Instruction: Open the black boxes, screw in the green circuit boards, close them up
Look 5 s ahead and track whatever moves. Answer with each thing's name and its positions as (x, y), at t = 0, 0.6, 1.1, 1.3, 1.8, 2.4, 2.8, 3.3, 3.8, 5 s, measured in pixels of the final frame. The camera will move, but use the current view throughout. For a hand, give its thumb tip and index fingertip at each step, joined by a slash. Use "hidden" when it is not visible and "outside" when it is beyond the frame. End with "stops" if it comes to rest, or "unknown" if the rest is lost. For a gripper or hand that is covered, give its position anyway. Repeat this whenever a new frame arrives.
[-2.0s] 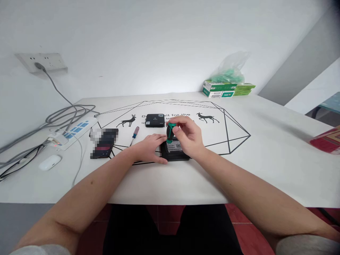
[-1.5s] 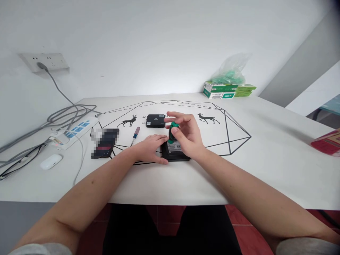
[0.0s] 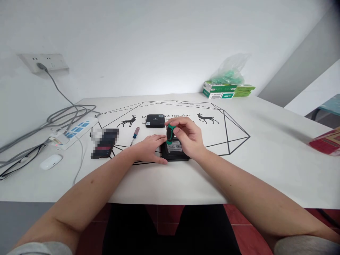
green and black screwdriver: (169, 135) (171, 135) (168, 136) (168, 135) (190, 114) (197, 129) stops
black box with white label: (175, 149) (175, 150) (176, 150) (176, 150) (177, 149) (163, 128) (169, 122) (174, 125) (173, 121) (175, 120)
black box with white label: (155, 121) (155, 121) (155, 121) (155, 121) (155, 121) (155, 121) (155, 121) (155, 121) (155, 121) (163, 135)
left hand: (168, 165)/(170, 142) (168, 164)/(171, 142) (168, 165)/(171, 141) (168, 164)/(171, 142) (175, 166)/(175, 138) (167, 140)/(158, 122) (168, 147)/(164, 122) (164, 144)/(158, 126) (163, 143)/(157, 129) (158, 130)/(158, 119)
right hand: (174, 129)/(171, 127) (170, 129)/(172, 126) (167, 133)/(166, 128) (167, 134)/(167, 126) (185, 111)/(187, 107) (173, 121)/(160, 125) (174, 128)/(169, 117) (174, 131)/(171, 121) (173, 126)/(169, 119) (158, 142)/(158, 115)

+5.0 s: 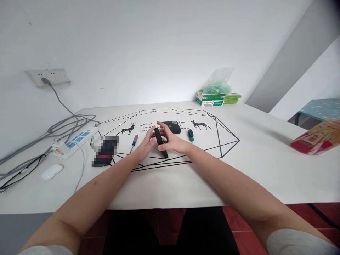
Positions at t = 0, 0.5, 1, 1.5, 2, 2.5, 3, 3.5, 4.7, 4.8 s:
green and black screwdriver: (191, 136) (191, 136) (189, 134) (175, 124) (172, 128) (172, 128) (172, 130) stops
black box with white label: (160, 142) (160, 143) (166, 151) stops
left hand: (156, 137)/(156, 127) (164, 156)/(160, 129) (166, 165)/(168, 141) (166, 165)/(169, 143) (167, 168)/(167, 143) (166, 169)/(167, 144) (166, 165)/(166, 145) (165, 160)/(164, 144) stops
right hand: (156, 149)/(156, 124) (164, 147)/(156, 130) (185, 136)/(187, 130) (172, 123)/(170, 112) (170, 127)/(167, 118) (169, 128)/(166, 120) (170, 126)/(169, 122) (176, 123)/(169, 123) (180, 124)/(167, 124) (180, 125)/(167, 124)

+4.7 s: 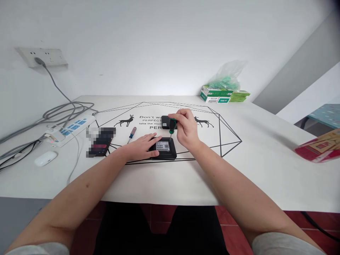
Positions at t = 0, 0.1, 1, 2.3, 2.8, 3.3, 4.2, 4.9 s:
green and black screwdriver: (172, 127) (172, 127) (170, 126) (172, 124) (172, 123) (172, 121) (170, 121) (165, 124)
left hand: (161, 153)/(160, 137) (161, 152)/(160, 137) (160, 157)/(159, 135) (159, 157)/(160, 135) (160, 155)/(159, 135) (160, 155)/(159, 135) (154, 141)/(153, 139) (145, 133)/(147, 134)
right hand: (180, 119)/(167, 117) (180, 120)/(167, 118) (176, 120)/(164, 117) (174, 121)/(169, 116) (171, 121)/(170, 112) (169, 122)/(169, 111) (166, 122)/(171, 111) (162, 127)/(164, 117)

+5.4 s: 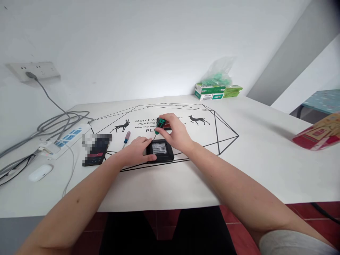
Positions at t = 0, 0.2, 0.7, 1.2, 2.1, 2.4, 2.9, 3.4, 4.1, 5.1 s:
black box with white label: (160, 151) (161, 152) (169, 155) stops
left hand: (156, 155)/(154, 141) (155, 166)/(154, 142) (163, 171)/(160, 141) stops
right hand: (156, 129)/(157, 118) (156, 129)/(156, 119) (156, 126)/(157, 120) (163, 122)/(153, 120) (160, 126)/(150, 119) (165, 123)/(151, 122) (155, 127)/(157, 121) (166, 123)/(153, 119) (156, 129)/(156, 120) (157, 129)/(157, 119)

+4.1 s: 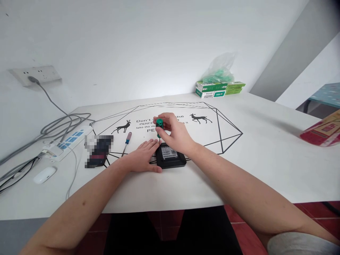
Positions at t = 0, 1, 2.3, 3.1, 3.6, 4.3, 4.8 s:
right hand: (157, 129)/(156, 120) (158, 129)/(157, 120) (161, 130)/(154, 116) (162, 127)/(154, 117) (161, 127)/(154, 120) (162, 125)/(159, 116) (163, 124)/(162, 114)

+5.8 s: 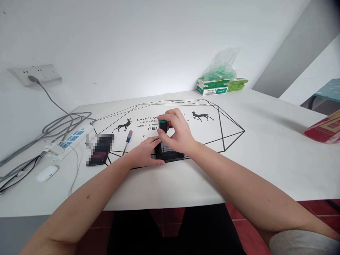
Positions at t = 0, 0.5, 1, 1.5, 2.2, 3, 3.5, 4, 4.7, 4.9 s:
green and black screwdriver: (163, 129) (161, 130) (161, 132) stops
left hand: (165, 163)/(165, 138) (166, 162)/(165, 139) (165, 162)/(165, 140) (165, 161)/(164, 141) (164, 161)/(164, 141) (165, 162)/(165, 141) (165, 162)/(164, 142) (166, 162)/(163, 145) (165, 162)/(165, 141) (165, 162)/(164, 143)
right hand: (161, 130)/(157, 121) (158, 129)/(155, 120) (154, 131)/(155, 126) (157, 130)/(151, 125) (159, 129)/(153, 129) (162, 126)/(151, 129) (160, 133)/(153, 121) (167, 128)/(151, 127) (161, 131)/(154, 121) (163, 129)/(151, 124)

